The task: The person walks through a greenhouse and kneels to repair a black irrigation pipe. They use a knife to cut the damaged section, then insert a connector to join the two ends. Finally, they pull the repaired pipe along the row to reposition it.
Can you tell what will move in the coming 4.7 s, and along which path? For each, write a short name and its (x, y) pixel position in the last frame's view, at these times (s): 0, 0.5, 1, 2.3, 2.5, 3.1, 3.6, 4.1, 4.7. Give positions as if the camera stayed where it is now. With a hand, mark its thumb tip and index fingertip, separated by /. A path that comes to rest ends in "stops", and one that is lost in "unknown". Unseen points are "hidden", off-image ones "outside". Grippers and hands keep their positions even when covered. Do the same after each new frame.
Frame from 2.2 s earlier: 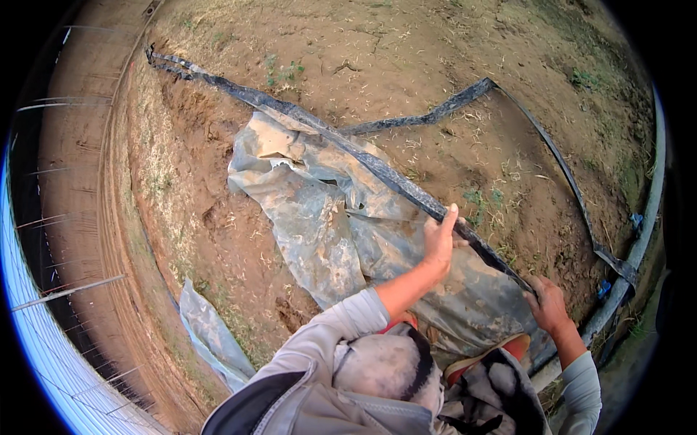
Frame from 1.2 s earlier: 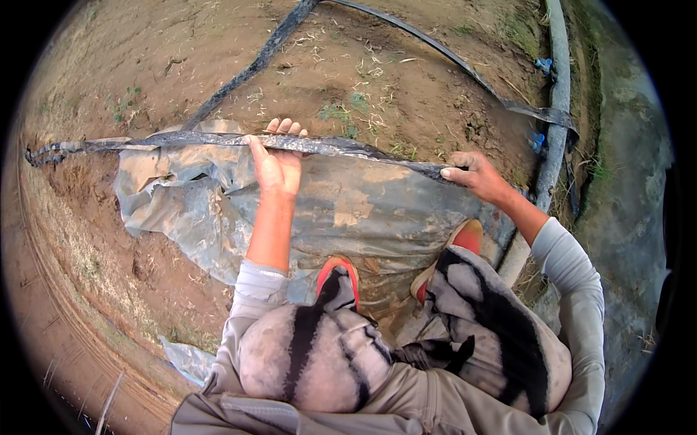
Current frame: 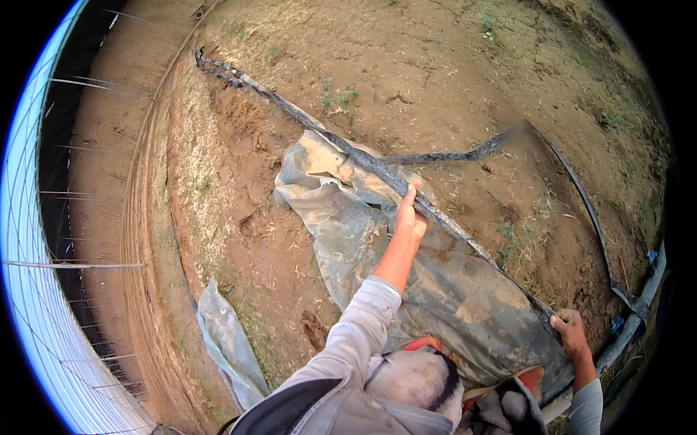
flat black irrigation hose: (419, 202) (454, 217) (487, 241) (512, 277) (514, 276) (503, 269) (517, 287) (515, 288) (521, 286)
left hand: (410, 184)/(418, 183) (412, 179)/(420, 181) (477, 221)/(480, 224) (502, 255)/(506, 256) (496, 251)/(507, 253) (475, 234)/(480, 236) (518, 275)/(524, 276) (506, 269)/(513, 269) (539, 290)/(534, 293)
right hand: (552, 320)/(557, 328) (559, 318)/(563, 329) (556, 318)/(555, 329) (541, 304)/(543, 305) (542, 305)/(546, 305) (539, 309)/(546, 314) (533, 303)/(536, 311) (545, 319)/(545, 321) (548, 325)/(547, 326)

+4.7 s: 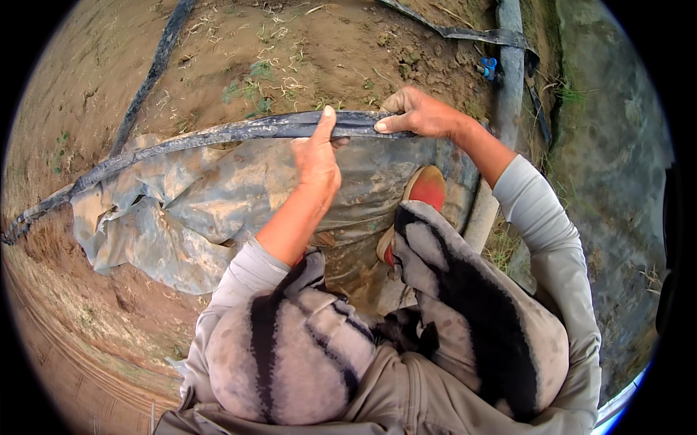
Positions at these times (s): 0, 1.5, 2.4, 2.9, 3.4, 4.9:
flat black irrigation hose: (305, 125) (363, 115) (392, 116) (391, 114) (382, 112) (400, 120)
left hand: (331, 110)/(330, 115) (347, 166)/(344, 179) (463, 135)/(468, 127) (459, 135)/(468, 130) (454, 138)/(446, 122) (468, 135)/(473, 132)
right hand: (379, 132)/(383, 132) (491, 148)/(492, 153) (468, 151)/(468, 154) (473, 141)/(480, 122) stops

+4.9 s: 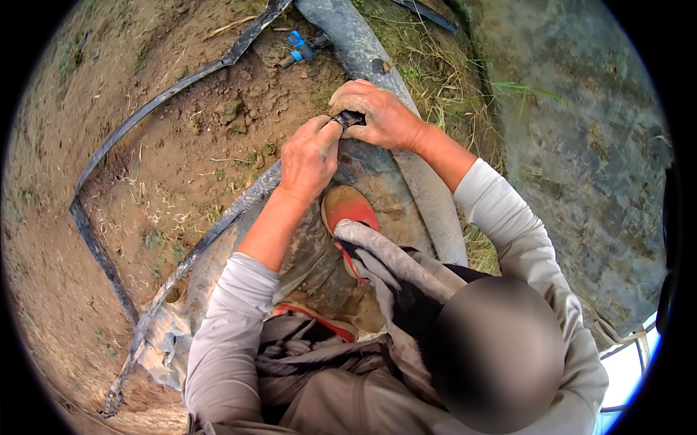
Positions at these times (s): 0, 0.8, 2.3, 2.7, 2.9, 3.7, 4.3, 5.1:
flat black irrigation hose: (256, 192) (227, 213) (256, 192) (254, 189) (248, 192) (249, 193) (219, 222) (170, 305)
left hand: (335, 135)/(337, 127) (322, 151)/(311, 115) (309, 171)/(304, 168) (243, 198)/(243, 211) (238, 200)/(239, 215) (235, 204)/(230, 221) (216, 234)/(206, 240) (181, 302)/(197, 291)
right hand: (348, 130)/(341, 109) (339, 141)/(324, 117) (333, 143)/(323, 122) (335, 149)/(318, 120) (330, 148)/(318, 122) (333, 148)/(318, 122) (305, 163)/(301, 129) (190, 284)/(201, 279)

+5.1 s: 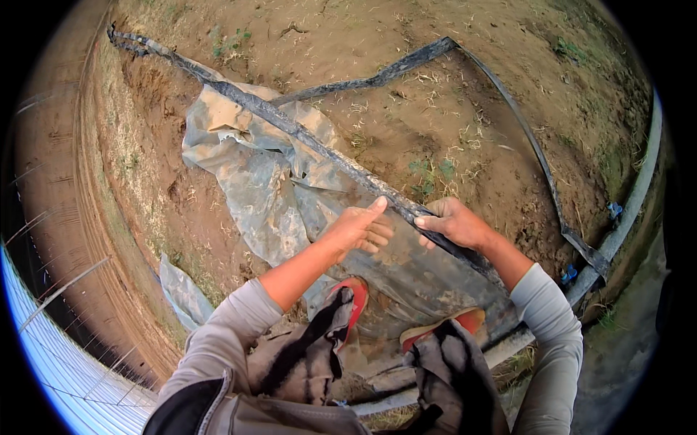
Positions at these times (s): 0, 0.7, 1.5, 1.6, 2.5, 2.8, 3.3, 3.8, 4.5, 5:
flat black irrigation hose: (370, 183) (231, 175) (94, 193) (82, 177) (44, 97) (41, 92) (51, 81) (48, 75) hidden hidden
left hand: (386, 203)/(387, 213) (192, 155)/(212, 139) (85, 182)/(96, 156) (76, 175)/(87, 150) (41, 95)/(49, 82) (42, 96)/(48, 79) (64, 61)/(67, 60) (50, 74)/(47, 80) unknown
right hand: (419, 223)/(421, 232) (398, 299)/(421, 295) (101, 247)/(115, 261) (81, 233)/(92, 248) (39, 108)/(41, 114) unknown

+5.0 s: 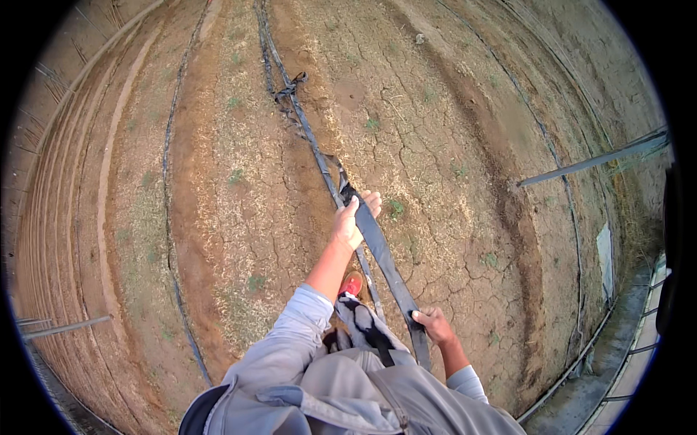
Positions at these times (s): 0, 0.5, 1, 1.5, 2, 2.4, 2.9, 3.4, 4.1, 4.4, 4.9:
flat black irrigation hose: (377, 245) (346, 165) (347, 152) (334, 147) (337, 128) (338, 59) (336, 35) outside (325, 18) (344, 0) outside
left hand: (356, 195)/(368, 191) (330, 122)/(339, 123) (311, 98)/(313, 104) (330, 109)/(325, 99) (305, 91)/(321, 90) (325, 28)/(336, 31) (320, 32)/(322, 34) outside (293, 6)/(297, 8) outside outside
right hand: (413, 312)/(408, 319) (390, 228)/(388, 240) (400, 228)/(400, 244) (407, 224)/(420, 233) (416, 223)/(421, 232) (359, 97)/(359, 108) (350, 31)/(347, 40) (387, 35)/(389, 45) (388, 57)/(386, 64) (386, 39)/(386, 47) outside

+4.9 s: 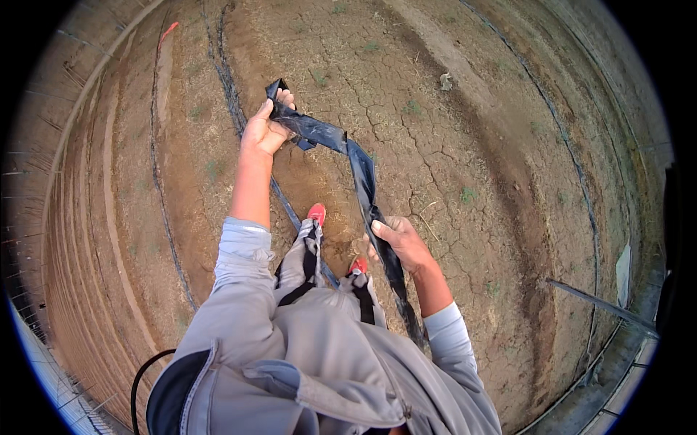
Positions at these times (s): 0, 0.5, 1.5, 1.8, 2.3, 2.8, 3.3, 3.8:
flat black irrigation hose: (343, 144) (325, 159) (332, 164) (357, 206) (315, 132) (290, 123) (271, 108) (233, 35)
left hand: (268, 99)/(281, 91) (278, 103)/(293, 108) (298, 149)/(304, 168) (339, 184)/(367, 205) (270, 88)/(279, 77) (256, 74)/(266, 88) (247, 76)/(259, 72) (216, 19)/(229, 17)
right hand: (373, 226)/(371, 236) (375, 204)/(376, 224) (409, 219)/(409, 240) (388, 225)/(387, 248) (389, 214)/(388, 232) (382, 208)/(384, 226) (333, 182)/(339, 199) (263, 42)/(266, 53)

